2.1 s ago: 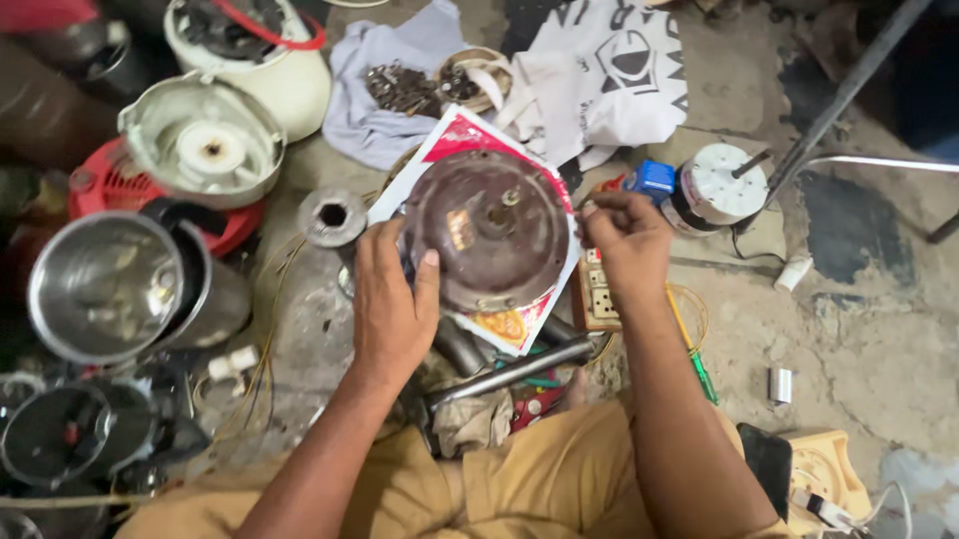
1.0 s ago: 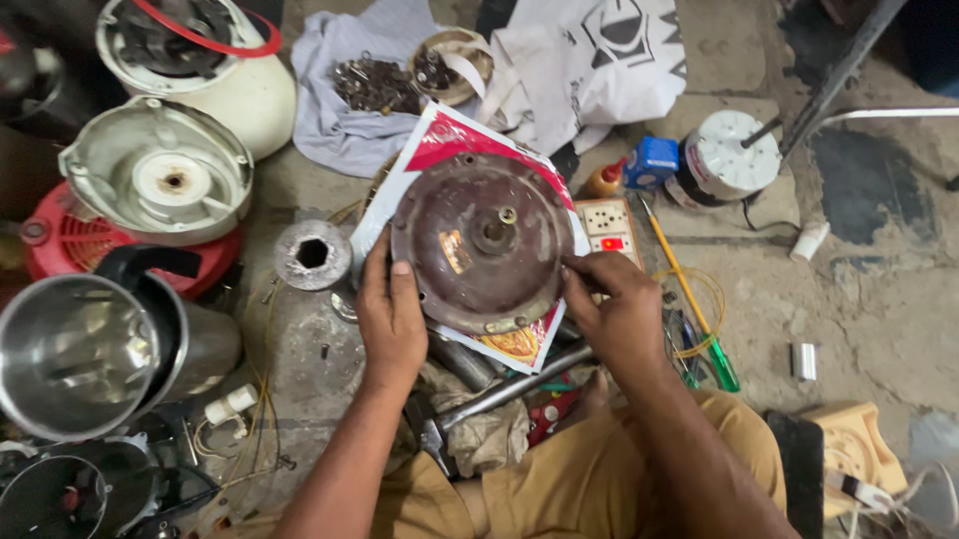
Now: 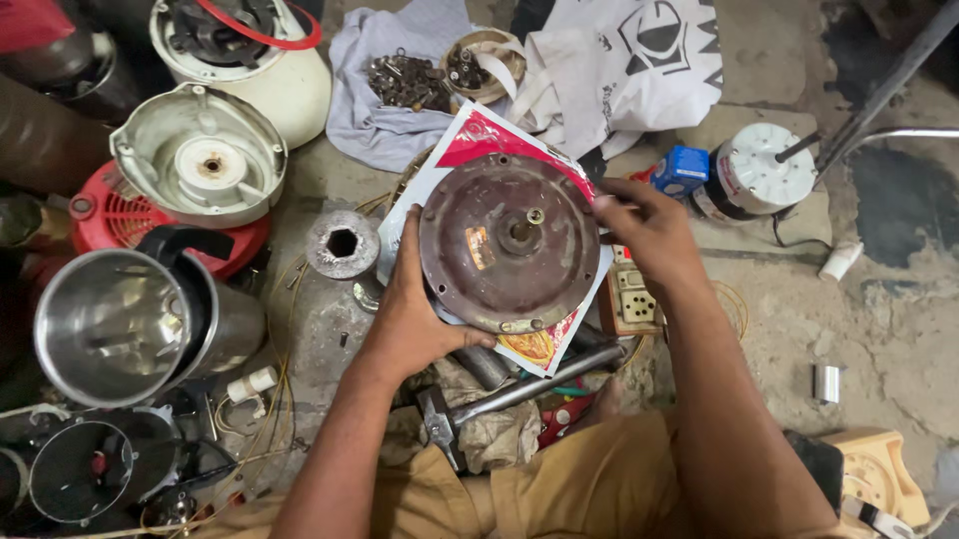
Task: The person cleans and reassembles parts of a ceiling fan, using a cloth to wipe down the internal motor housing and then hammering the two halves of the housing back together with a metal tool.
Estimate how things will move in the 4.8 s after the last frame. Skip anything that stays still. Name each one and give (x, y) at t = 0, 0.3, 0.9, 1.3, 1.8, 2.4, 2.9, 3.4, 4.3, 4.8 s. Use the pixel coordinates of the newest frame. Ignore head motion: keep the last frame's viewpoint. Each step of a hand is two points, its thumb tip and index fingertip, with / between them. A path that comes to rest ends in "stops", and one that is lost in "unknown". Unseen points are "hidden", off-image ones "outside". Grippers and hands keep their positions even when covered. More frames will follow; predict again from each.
round maroon fan motor housing: (508, 243) (507, 238) (511, 240) (512, 239) (513, 238) (513, 232) (513, 231) (511, 231) (495, 252) (489, 248)
left hand: (494, 345)/(407, 206) (490, 337)/(406, 204) (484, 335)/(415, 205) (484, 335)/(416, 203) (484, 331)/(411, 201) (485, 327)/(412, 204) (495, 333)/(411, 208) (498, 332)/(406, 207) (485, 353)/(390, 236) (467, 341)/(385, 239)
right hand: (603, 205)/(602, 191) (582, 203)/(586, 200) (592, 212)/(594, 206) (605, 291)/(602, 282) (587, 290)/(594, 290) (591, 272)/(599, 271) (594, 267)/(606, 238) (595, 252)/(601, 228) (582, 265)/(580, 241) (573, 274)/(579, 244)

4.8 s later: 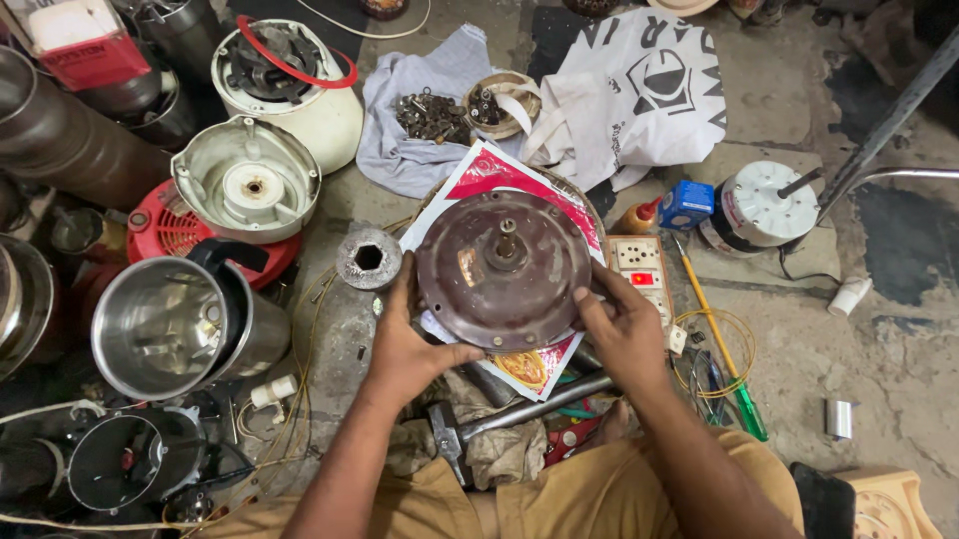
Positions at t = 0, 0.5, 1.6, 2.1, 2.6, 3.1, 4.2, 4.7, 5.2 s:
round maroon fan motor housing: (502, 268) (507, 253) stops
left hand: (479, 353)/(408, 256) (501, 346)/(413, 242) (491, 331)/(416, 236) (500, 336)/(422, 235) (501, 339)/(414, 237) (502, 339)/(421, 234) stops
right hand: (580, 294)/(587, 267) (568, 297)/(587, 276) (583, 275)/(590, 242) (585, 287)/(600, 277) (577, 229)/(580, 205) (589, 234)/(589, 220) (589, 246)/(591, 236) (587, 235)/(590, 222) (587, 241)/(591, 224)

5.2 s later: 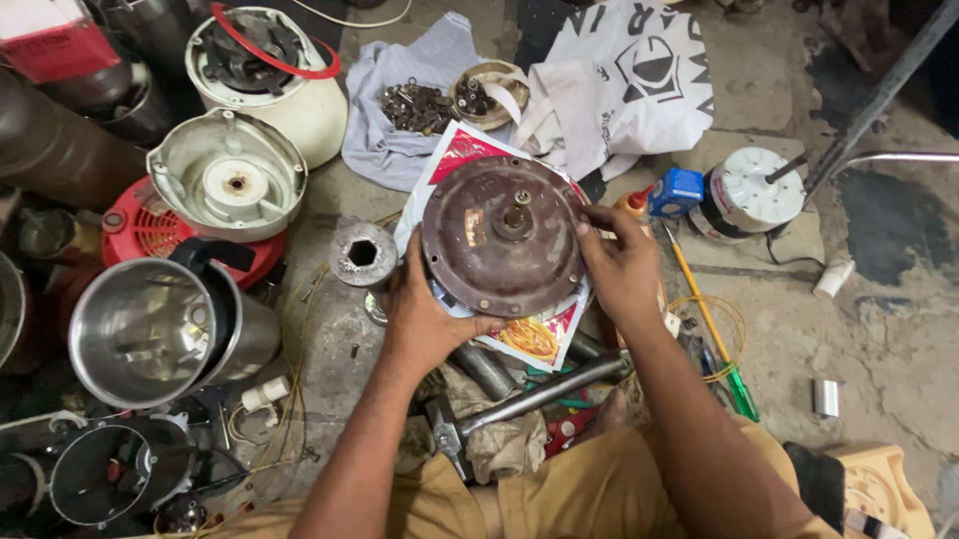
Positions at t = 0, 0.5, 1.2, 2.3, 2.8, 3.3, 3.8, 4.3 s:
round maroon fan motor housing: (503, 237) (505, 235) (503, 234) (530, 247) (526, 241) (521, 258) stops
left hand: (499, 329)/(415, 223) (497, 329)/(414, 225) (498, 332)/(412, 227) (511, 345)/(418, 243) (509, 339)/(416, 256) (482, 493)/(463, 470) outside/(361, 519) (335, 530)/(334, 509)
right hand: (582, 225)/(584, 208) (577, 284)/(589, 276) (575, 291)/(577, 273) (602, 297)/(607, 288) (581, 288)/(604, 276) (442, 417)/(423, 412) (220, 493)/(169, 477) (224, 457)/(223, 445)

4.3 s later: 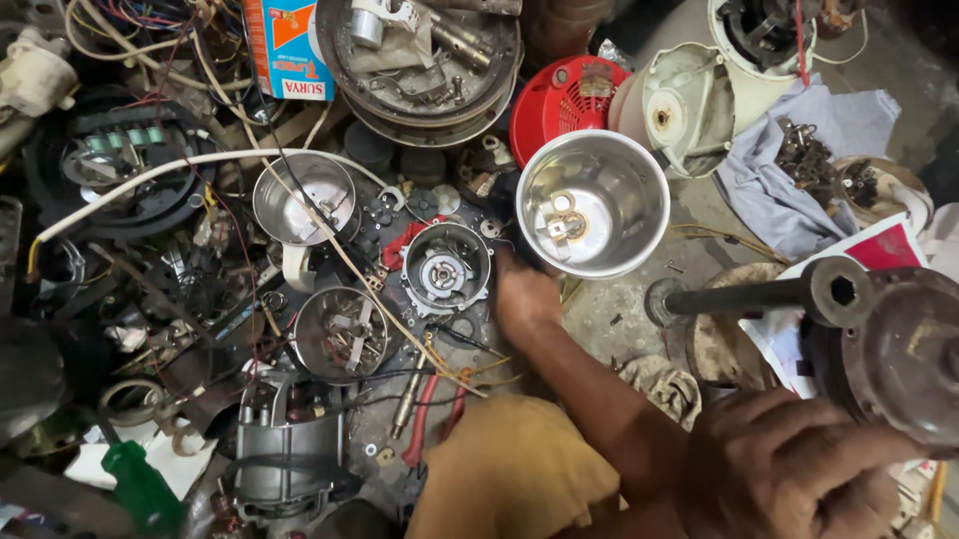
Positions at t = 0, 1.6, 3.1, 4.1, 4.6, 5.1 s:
left hand: (867, 463)/(885, 448) outside/(931, 523) unknown
right hand: (509, 283)/(507, 272) (517, 322)/(523, 310) (546, 338)/(544, 311) outside/(946, 526) (930, 517)/(925, 498) (883, 502)/(880, 483)

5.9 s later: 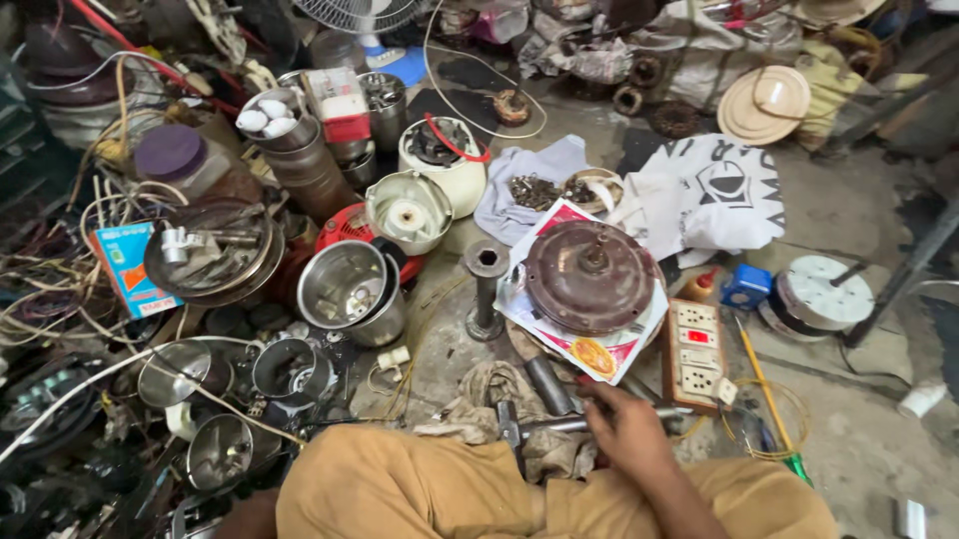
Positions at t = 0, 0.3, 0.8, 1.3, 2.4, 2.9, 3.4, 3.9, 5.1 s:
round maroon fan motor housing: (589, 277) (589, 277) (589, 277) (604, 262) (604, 267) (607, 265) (603, 266) (603, 266) (612, 270)
left hand: (279, 496)/(275, 489) (338, 402)/(329, 390) (598, 370)/(600, 357) (599, 336)/(547, 243) (590, 337)/(543, 250) (591, 337)/(545, 248) (588, 339)/(539, 247) (589, 340)/(537, 249) (596, 338)/(546, 253)
right hand: (586, 405)/(585, 386) (549, 416)/(542, 396) (640, 363)/(638, 357) (666, 308)/(672, 296) (683, 295)/(670, 275) (714, 304)/(726, 283) (656, 323)/(657, 318) (653, 322)/(654, 312) (662, 314)/(679, 310)

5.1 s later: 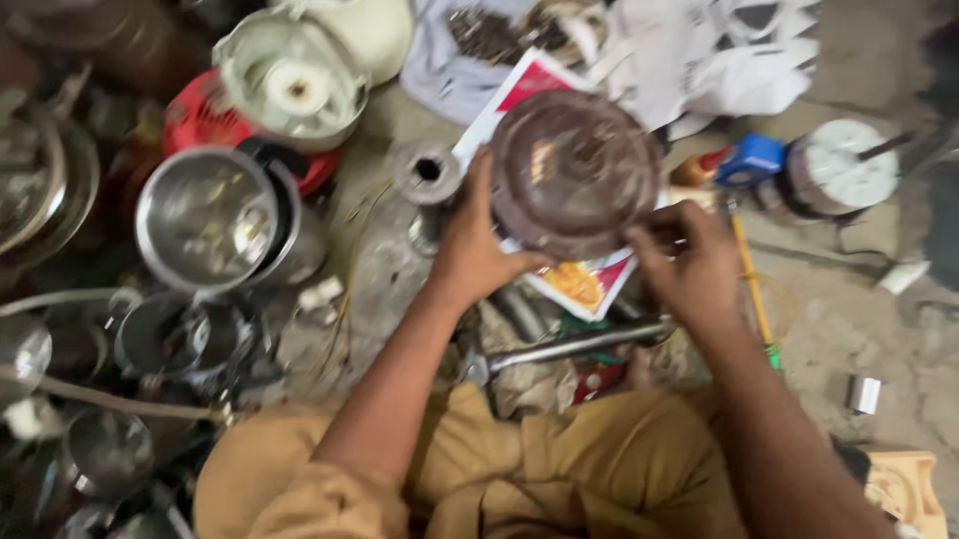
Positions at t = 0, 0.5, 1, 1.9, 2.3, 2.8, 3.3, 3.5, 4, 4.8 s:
round maroon fan motor housing: (574, 172) (575, 191) (564, 209) (565, 178) (563, 177) (564, 169) (578, 173) (562, 175) (571, 182) (578, 175)
red and white printed plastic sheet: (554, 183) (554, 183) (554, 183) (554, 183) (554, 183) (531, 186) (555, 184) (540, 188) (554, 182) (558, 174)
left hand: (548, 262)/(480, 148) (615, 358)/(621, 303) (487, 323)/(477, 322) (393, 305)/(378, 305) (379, 295)/(379, 297) (416, 275)/(415, 259) (527, 252)/(490, 224) (506, 220)/(473, 198) (490, 183)/(471, 153) unknown
right hand: (631, 230)/(652, 222) (630, 242)/(655, 249) (617, 254)/(637, 247) (612, 236)/(625, 222) (606, 241)/(620, 231) (550, 257)/(571, 236) (669, 201)/(667, 193) (643, 125)/(639, 124) (675, 181)/(669, 166) (656, 191)/(657, 174)

